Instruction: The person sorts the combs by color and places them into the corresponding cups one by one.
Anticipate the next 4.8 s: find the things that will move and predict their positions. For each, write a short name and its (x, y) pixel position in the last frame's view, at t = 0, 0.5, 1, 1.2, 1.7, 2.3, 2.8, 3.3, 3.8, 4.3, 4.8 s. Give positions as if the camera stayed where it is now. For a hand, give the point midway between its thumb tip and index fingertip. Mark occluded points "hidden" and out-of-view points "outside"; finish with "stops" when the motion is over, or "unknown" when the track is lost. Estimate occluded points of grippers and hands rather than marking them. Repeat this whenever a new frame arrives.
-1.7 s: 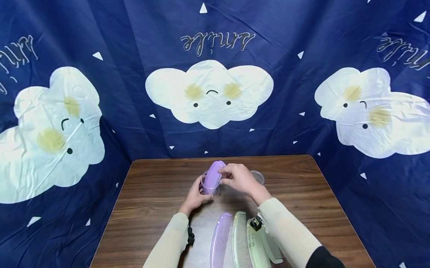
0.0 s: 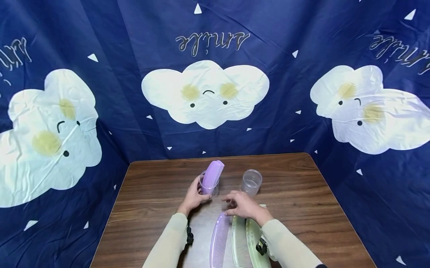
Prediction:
purple comb: (219, 241) (219, 241) (219, 240) (219, 240) (219, 239) (219, 240) (216, 239) (215, 238) (214, 236) (214, 234) (215, 230)
right hand: (217, 208) (219, 212) (218, 215) (217, 215) (217, 219) (218, 220) (220, 219) (218, 217) (217, 214) (219, 214) (221, 212)

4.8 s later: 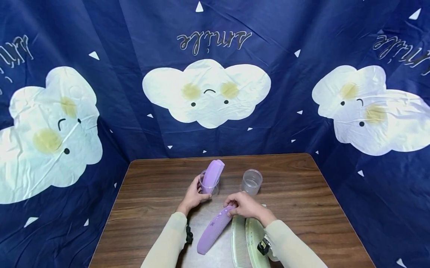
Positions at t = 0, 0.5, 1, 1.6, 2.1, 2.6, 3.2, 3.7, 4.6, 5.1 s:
purple comb: (214, 229) (216, 220) (220, 211) (218, 199) (217, 189) (218, 184) (218, 176) (217, 171) (214, 174) (212, 177)
right hand: (221, 212) (222, 207) (224, 199) (223, 188) (224, 179) (225, 174) (225, 167) (223, 162) (215, 164) (211, 167)

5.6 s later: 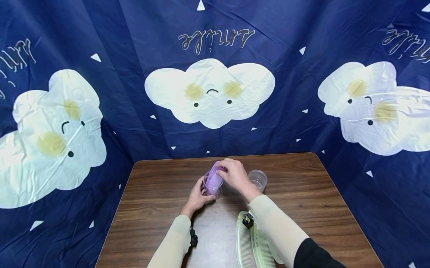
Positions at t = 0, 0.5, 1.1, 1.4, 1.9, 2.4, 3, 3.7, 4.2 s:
left hand: (204, 187) (204, 187) (204, 187) (205, 187) (205, 187) (205, 186) (202, 190) (204, 200) (214, 202)
right hand: (210, 170) (208, 169) (210, 166) (212, 166) (215, 168) (219, 172) (228, 178) (237, 190) (240, 199)

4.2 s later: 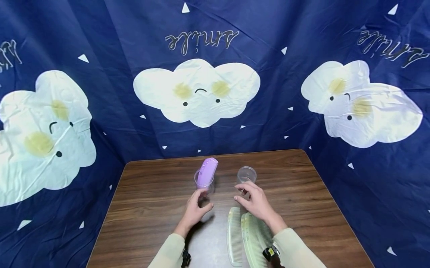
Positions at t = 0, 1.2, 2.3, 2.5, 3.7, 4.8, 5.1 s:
left hand: (204, 199) (223, 189) (231, 183) (232, 182) (237, 177) stops
right hand: (229, 194) (232, 209) (232, 212) (235, 213) (239, 219) (241, 216) (244, 215)

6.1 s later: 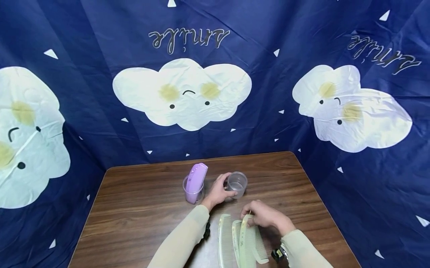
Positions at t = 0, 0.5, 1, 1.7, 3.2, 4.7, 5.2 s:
pale green comb: (247, 242) (247, 238) (245, 231) (243, 211) (251, 173) (244, 176) (243, 178)
right hand: (240, 224) (241, 218) (242, 211) (248, 193) (261, 166) (247, 165) (243, 165)

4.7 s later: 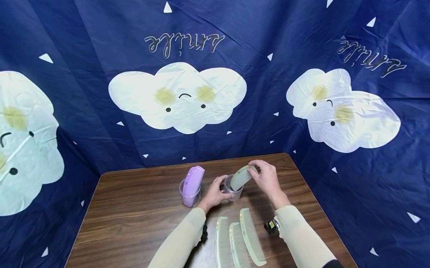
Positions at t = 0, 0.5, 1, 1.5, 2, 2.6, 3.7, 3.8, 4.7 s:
right hand: (243, 167) (240, 166) (240, 166) (241, 168) (244, 169) (246, 181) (244, 204) (244, 205) (240, 212)

